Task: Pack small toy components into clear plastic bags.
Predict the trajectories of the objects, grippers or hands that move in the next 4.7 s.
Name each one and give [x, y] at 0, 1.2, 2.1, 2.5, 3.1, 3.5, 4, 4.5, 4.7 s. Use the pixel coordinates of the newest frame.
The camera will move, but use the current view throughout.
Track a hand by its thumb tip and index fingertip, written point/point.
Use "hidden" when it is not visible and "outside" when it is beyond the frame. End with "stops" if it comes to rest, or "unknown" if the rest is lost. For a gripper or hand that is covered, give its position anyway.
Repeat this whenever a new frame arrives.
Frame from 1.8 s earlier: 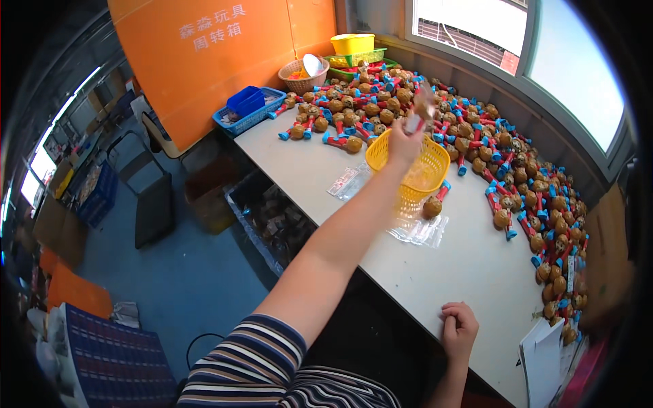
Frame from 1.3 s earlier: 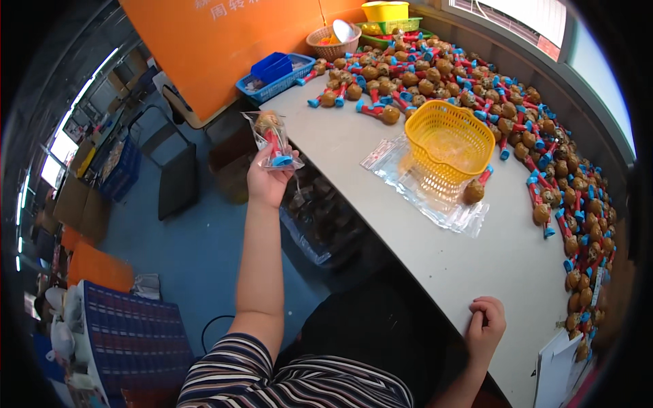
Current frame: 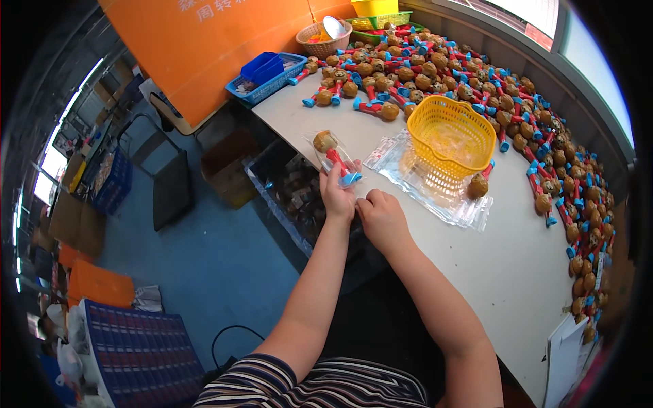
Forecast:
monkey toy with red stem and blue base: [482, 181] [482, 181] [482, 181] [482, 181] [480, 175] [494, 163] stops
clear plastic bag with label: hidden hidden hidden hidden [435, 190] [452, 203] [455, 210] stops
left hand: [335, 163]/[335, 155] [334, 231]/[333, 234] [385, 365]/[461, 301] outside [441, 209]/[445, 199] [447, 213]/[451, 200] [462, 239]/[461, 218] [465, 217]/[463, 210] [480, 244]/[480, 238]
right hand: [360, 211]/[363, 206] [393, 190]/[395, 190] [520, 195]/[520, 189] [492, 205]/[494, 197] [473, 209]/[487, 184] [493, 206]/[499, 195] [483, 208]/[480, 205] [498, 224]/[479, 236] [488, 226]/[469, 233]

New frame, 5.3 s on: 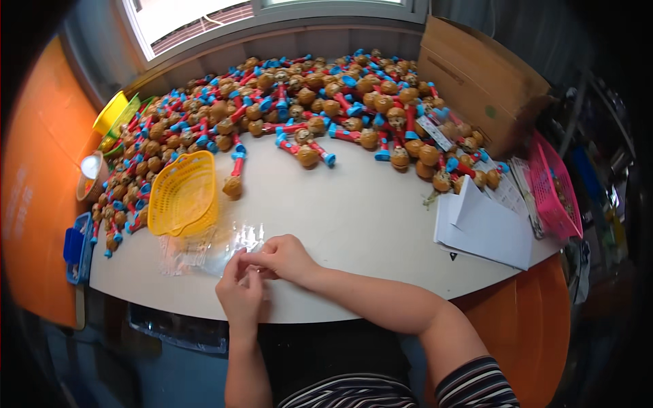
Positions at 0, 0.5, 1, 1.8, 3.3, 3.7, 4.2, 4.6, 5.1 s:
monkey toy with red stem and blue base: [314, 146] [314, 146] [314, 146] [309, 271] [277, 272] [281, 293] [238, 268] [264, 266] [256, 268]
clear plastic bag with label: [235, 255] [243, 252] [258, 254] [253, 242] [247, 254] [230, 278] [249, 267] [265, 261] [259, 264]
left hand: [251, 267]/[245, 252] [248, 287]/[246, 282] [268, 290]/[266, 288] [291, 269]/[285, 268] [287, 282]/[280, 281] [279, 285]/[272, 280] [298, 283]/[290, 278] [309, 290]/[302, 285] [307, 289]/[298, 284]
right hand: [246, 254]/[265, 268] [291, 218]/[299, 211] [338, 156]/[344, 145] [355, 263]/[349, 268] [319, 291]/[320, 276] [310, 295]/[306, 281] [307, 292]/[306, 276] [328, 290]/[325, 279] [317, 285]/[311, 276]

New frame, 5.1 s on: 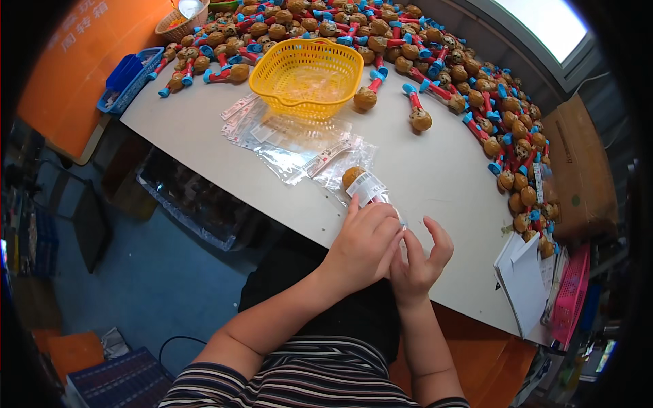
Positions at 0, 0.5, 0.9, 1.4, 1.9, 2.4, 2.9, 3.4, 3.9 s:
monkey toy with red stem and blue base: [363, 190] [363, 193] [360, 200] [353, 208] [347, 202] [323, 202] [349, 196] [352, 200] [361, 200]
clear plastic bag with label: [364, 188] [362, 191] [357, 195] [350, 200] [345, 198] [321, 200] [350, 192] [353, 195] [361, 196]
left hand: [398, 239]/[397, 230] [396, 242]/[396, 234] [379, 254]/[379, 244] [349, 256]/[345, 248] [349, 260]/[348, 255] [341, 245]/[345, 219] [345, 250]/[357, 227] [367, 271]/[368, 261] [361, 268]/[358, 262]
right hand: [398, 240]/[405, 229] [393, 242]/[403, 232] [382, 248]/[388, 239] [375, 262]/[384, 253] [366, 241]/[380, 224] [355, 247]/[359, 243] [375, 248]/[378, 245] stops

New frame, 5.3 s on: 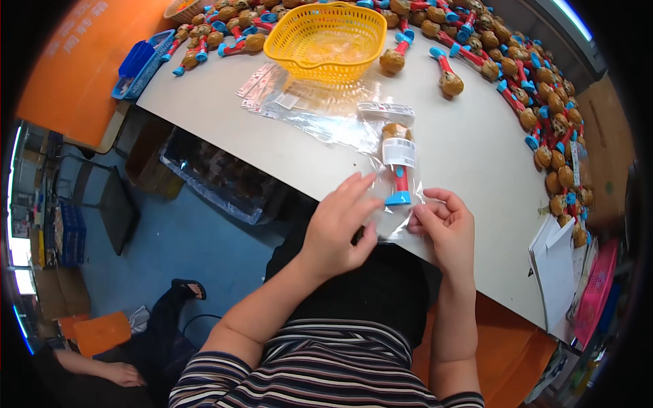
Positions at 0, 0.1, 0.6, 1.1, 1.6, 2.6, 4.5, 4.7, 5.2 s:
monkey toy with red stem and blue base: [398, 164] [398, 167] [398, 160] [400, 160] [409, 158] [413, 156] stops
clear plastic bag with label: [397, 161] [397, 163] [398, 156] [400, 155] [409, 154] [413, 153] stops
left hand: [372, 225]/[380, 199] [380, 238]/[386, 227] [404, 235]/[406, 226] [407, 235]/[411, 227] [404, 234]/[404, 229] [387, 236]/[386, 232] [345, 146]/[351, 126] [364, 197]/[380, 180] [377, 220]/[400, 189]
right hand: [419, 207]/[423, 191] [418, 211]/[421, 197] [414, 210]/[418, 198] [414, 208]/[417, 203] [416, 206]/[422, 210] [413, 204]/[422, 215] [420, 203]/[433, 216] [428, 202]/[438, 210] [430, 195]/[435, 194]

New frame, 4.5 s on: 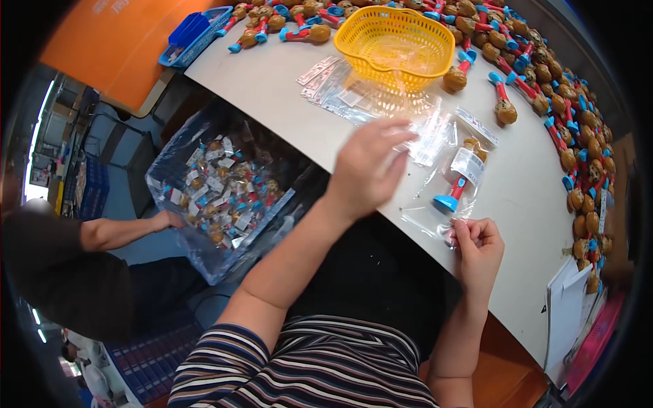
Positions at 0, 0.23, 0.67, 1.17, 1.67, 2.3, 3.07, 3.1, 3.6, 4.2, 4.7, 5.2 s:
monkey toy with red stem and blue base: [462, 174] [464, 175] [461, 174] [465, 178] [458, 178] [454, 186] [445, 192] [443, 193] [419, 187] [286, 64] [281, 65] [281, 65]
clear plastic bag with label: [462, 170] [464, 171] [462, 170] [465, 176] [457, 177] [453, 180] [446, 185] [444, 187] [422, 183] [287, 62] [280, 63] [280, 63]
left hand: [402, 154]/[414, 136] [410, 207]/[430, 193] [416, 231]/[445, 205] [429, 223]/[444, 212] [422, 219]/[430, 214] [420, 208]/[423, 205] [426, 203]/[415, 173] [431, 206]/[417, 171] [401, 205]/[394, 166] [290, 71]/[270, 61] [425, 158]/[427, 148] [440, 177]/[436, 154]
right hand: [460, 222]/[470, 237] [466, 222]/[475, 231] [469, 215]/[473, 216] [468, 222]/[471, 219] [447, 254]/[463, 227] [464, 228]/[464, 238] [455, 227]/[461, 235] [453, 228]/[460, 235] [448, 221]/[443, 211] [420, 165]/[425, 140] [454, 159]/[441, 166] [438, 151]/[439, 168]

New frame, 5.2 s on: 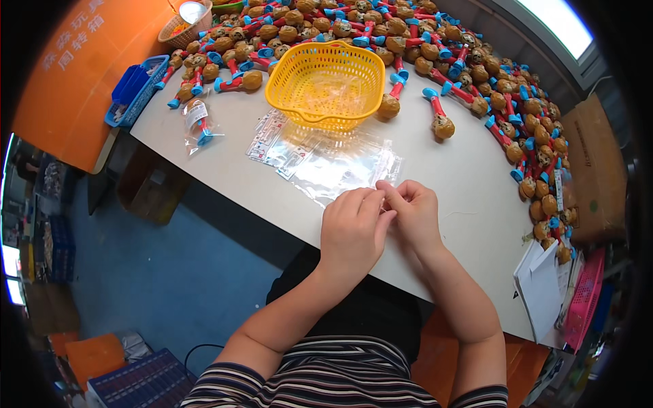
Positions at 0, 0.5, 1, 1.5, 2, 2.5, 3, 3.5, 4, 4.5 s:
monkey toy with red stem and blue base: [439, 115] [439, 115] [444, 136] [422, 211] [432, 205] [430, 209] [431, 202] [419, 245] [410, 228] [409, 228]
clear plastic bag with label: [339, 175] [345, 169] [355, 173] [354, 169] [378, 159] [374, 151] [385, 161] [378, 189] [365, 196] [360, 196]
left hand: [389, 214]/[381, 192] [364, 205]/[362, 198] [382, 204]/[382, 197] [391, 198]/[390, 193] [418, 200]/[421, 193] [408, 202]/[412, 195] [420, 225]/[423, 218] [418, 229]/[420, 223] [406, 236]/[408, 230] [404, 234]/[406, 228]
right hand: [380, 185]/[384, 202] [447, 130]/[445, 122] [451, 147]/[450, 139] [426, 228]/[429, 215] [432, 214]/[431, 210] [433, 240]/[432, 217] [443, 229]/[440, 214] [438, 249]/[441, 231] [425, 258]/[439, 238] [421, 249]/[432, 234]

